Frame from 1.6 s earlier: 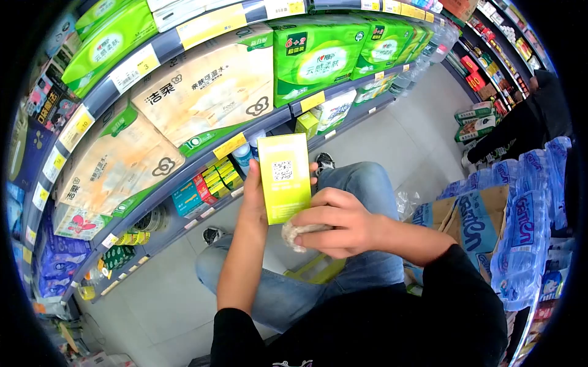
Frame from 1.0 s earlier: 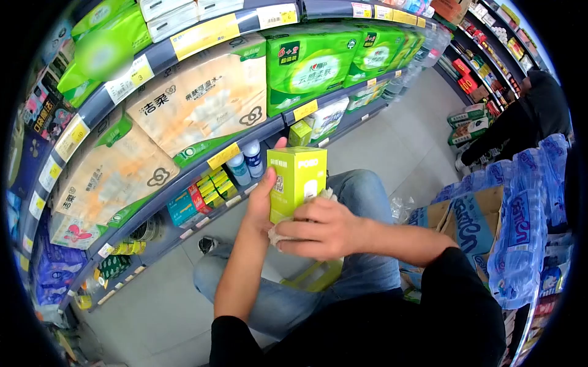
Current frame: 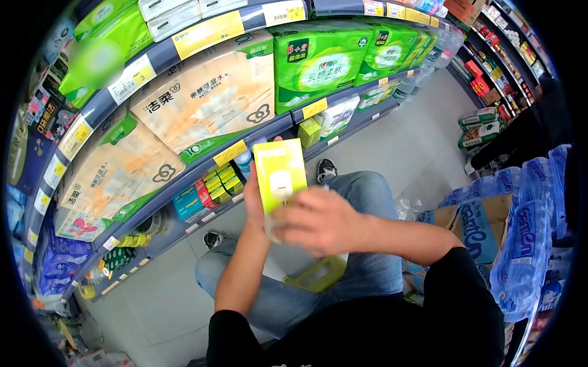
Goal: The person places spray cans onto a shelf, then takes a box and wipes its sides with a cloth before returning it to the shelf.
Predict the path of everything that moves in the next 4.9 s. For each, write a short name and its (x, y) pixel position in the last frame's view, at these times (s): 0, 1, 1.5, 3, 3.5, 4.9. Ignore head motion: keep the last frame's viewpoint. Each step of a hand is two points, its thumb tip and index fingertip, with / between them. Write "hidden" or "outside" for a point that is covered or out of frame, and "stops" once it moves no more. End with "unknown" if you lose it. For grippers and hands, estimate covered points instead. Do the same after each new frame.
lime-green light bulb box: (281, 178) (307, 184) (295, 185) (275, 174) (283, 173) (266, 157)
grey-beige cleaning cloth: (276, 228) (292, 235) (289, 234) (273, 171) (282, 212) (274, 159)
left hand: (254, 164)/(282, 148) (271, 163)/(301, 145) (264, 161)/(297, 146) (252, 163)/(275, 150) (254, 160)/(277, 150) (285, 175)/(256, 141)
right hand: (297, 225)/(284, 220) (313, 246)/(295, 243) (312, 233)/(300, 231) (289, 188)/(279, 184) (303, 224)/(290, 221) (284, 155)/(284, 146)

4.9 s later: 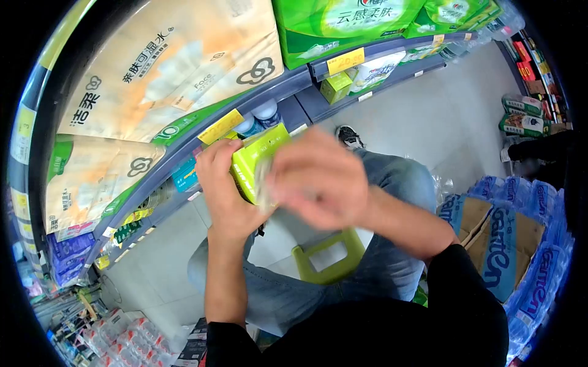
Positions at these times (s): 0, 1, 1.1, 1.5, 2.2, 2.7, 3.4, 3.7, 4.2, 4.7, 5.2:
lime-green light bulb box: (257, 161) (267, 177) (267, 175) (282, 186) (261, 170) (274, 166) (282, 170) (280, 170) (280, 169) (270, 161) (284, 167)
grey-beige cleaning cloth: (265, 183) (275, 187) (272, 206) (277, 160) (330, 138) (317, 153) (323, 166) (322, 165) (322, 165) (318, 148) (315, 151)
left hand: (291, 185)/(237, 140) (298, 201)/(263, 143) (300, 207)/(263, 144) (302, 208)/(267, 145) (293, 200)/(220, 137) (297, 183)/(250, 134) (298, 183)/(264, 137) (300, 184)/(265, 137) (297, 183)/(264, 135) (288, 181)/(250, 130) (289, 182)/(281, 140)
right hand: (285, 172)/(283, 160) (289, 193)/(282, 187) (287, 206)/(281, 204) (283, 168)/(287, 157) (330, 113)/(312, 100) (295, 157)/(291, 130) (294, 160)/(286, 145) (295, 160)/(290, 151) (301, 157)/(291, 139) (306, 159)/(295, 131) (307, 165)/(302, 139)

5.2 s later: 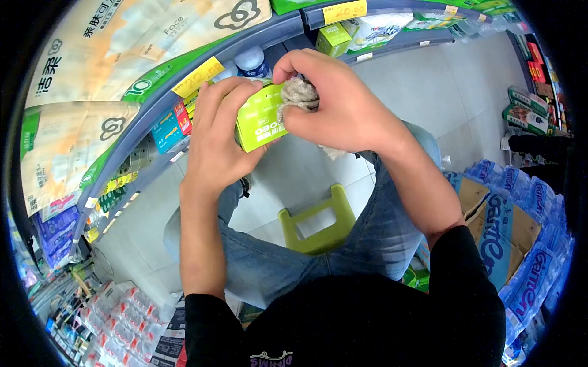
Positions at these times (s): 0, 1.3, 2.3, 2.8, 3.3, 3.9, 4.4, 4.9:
lime-green light bulb box: (262, 117) (262, 112) (269, 130) (266, 132) (269, 134) (274, 132) (267, 123) (297, 139)
grey-beige cleaning cloth: (300, 97) (291, 106) (299, 100) (301, 99) (298, 102) (306, 95) (326, 97) (391, 52)
left hand: (270, 135)/(258, 83) (261, 124)/(258, 80) (264, 142)/(265, 99) (259, 149)/(261, 101) (266, 152)/(265, 104) (272, 155)/(268, 102) (279, 154)/(256, 89) (296, 122)/(279, 106)
right hand: (289, 113)/(285, 83) (283, 116)/(271, 78) (283, 108)/(280, 97) (285, 109)/(282, 101) (285, 110)/(282, 100) (287, 103)/(282, 94) (302, 64)/(286, 51) (405, 11)/(395, 10)

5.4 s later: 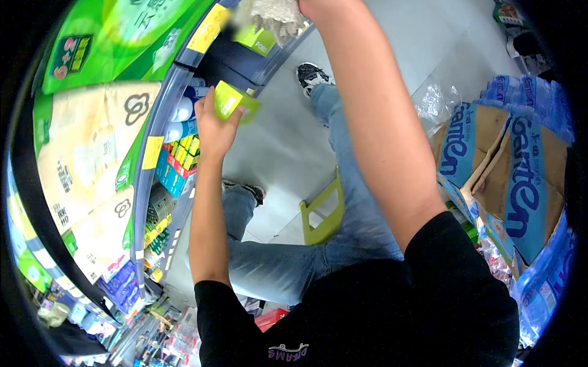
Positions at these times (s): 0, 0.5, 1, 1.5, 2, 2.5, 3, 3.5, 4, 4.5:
lime-green light bulb box: (235, 103) (227, 77) (233, 85) (217, 89) stops
lime-green light bulb box: (255, 39) (255, 39) (255, 39) (255, 39) (265, 58) (203, 170) (181, 183) (184, 208) (160, 207) (151, 216)
grey-beige cleaning cloth: (274, 16) outside outside outside outside (134, 171) (127, 202) (107, 226) (159, 233) (159, 296)
left hand: (240, 110)/(212, 90) (232, 82)/(212, 72) (227, 91)/(212, 76) (252, 60)/(221, 43) (269, 70)/(243, 47) (145, 177)/(166, 140) (136, 192)/(142, 159) (140, 221)/(140, 182) (128, 227)/(120, 196) (125, 234)/(126, 210)
right hand: outside outside outside outside outside (132, 155)/(116, 137) (135, 206)/(113, 191) (121, 233)/(102, 223) (163, 240)/(151, 224) (167, 298)/(152, 292)

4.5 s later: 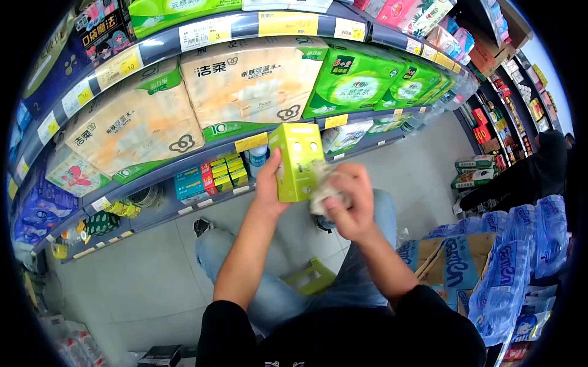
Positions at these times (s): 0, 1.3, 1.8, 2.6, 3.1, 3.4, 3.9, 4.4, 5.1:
lime-green light bulb box: (298, 161) (321, 170) (337, 192) (333, 166) (345, 191) (334, 178) (314, 172) (313, 171) (303, 167)
grey-beige cleaning cloth: (325, 188) (338, 189) (343, 147) (345, 193) (336, 192) (351, 165) (358, 169) (340, 147) (295, 207)
left hand: (272, 148)/(299, 141) (289, 159)/(318, 155) (311, 165)/(331, 166) (300, 161)/(321, 156) (316, 166)/(327, 154) (311, 166)/(323, 158) (286, 158)/(305, 156) (282, 160)/(301, 156) (272, 158)/(294, 154)
right hand: (323, 196)/(324, 181) (337, 194)/(341, 177) (343, 160)/(344, 144) (349, 194)/(351, 178) (340, 202)/(338, 190) (354, 175)/(357, 160) (354, 170)/(361, 157) (336, 155)/(342, 142) (300, 215)/(296, 202)

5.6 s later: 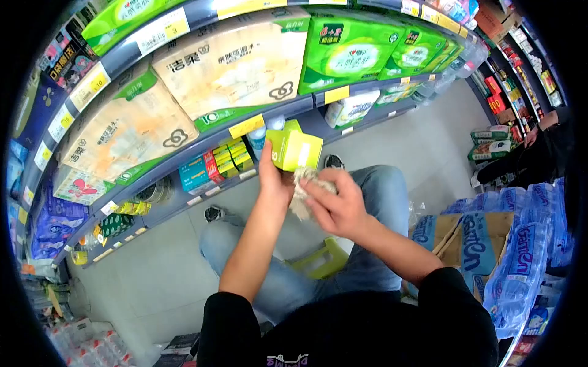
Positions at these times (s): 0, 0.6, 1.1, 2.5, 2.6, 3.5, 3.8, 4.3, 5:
lime-green light bulb box: (294, 150) (297, 153) (297, 155) (299, 159) (299, 159) (306, 161) (314, 175) (309, 262) (384, 262)
grey-beige cleaning cloth: (308, 191) (296, 178) (302, 188) (301, 190) (301, 190) (336, 200) (389, 209) (375, 276) (416, 192)
left hand: (267, 141)/(288, 136) (268, 146)/(296, 139) (268, 145)/(292, 139) (270, 147)/(293, 144) (270, 147)/(293, 144) (278, 146)/(302, 140) (286, 163)/(311, 151) (286, 275)/(302, 234) (388, 304)/(309, 238)
right hand: (308, 200)/(300, 182) (297, 189)/(294, 174) (302, 199)/(298, 187) (299, 200)/(292, 184) (300, 200)/(292, 184) (332, 204)/(334, 191) (388, 204)/(399, 189) (364, 287)/(378, 275) (428, 180)/(416, 167)

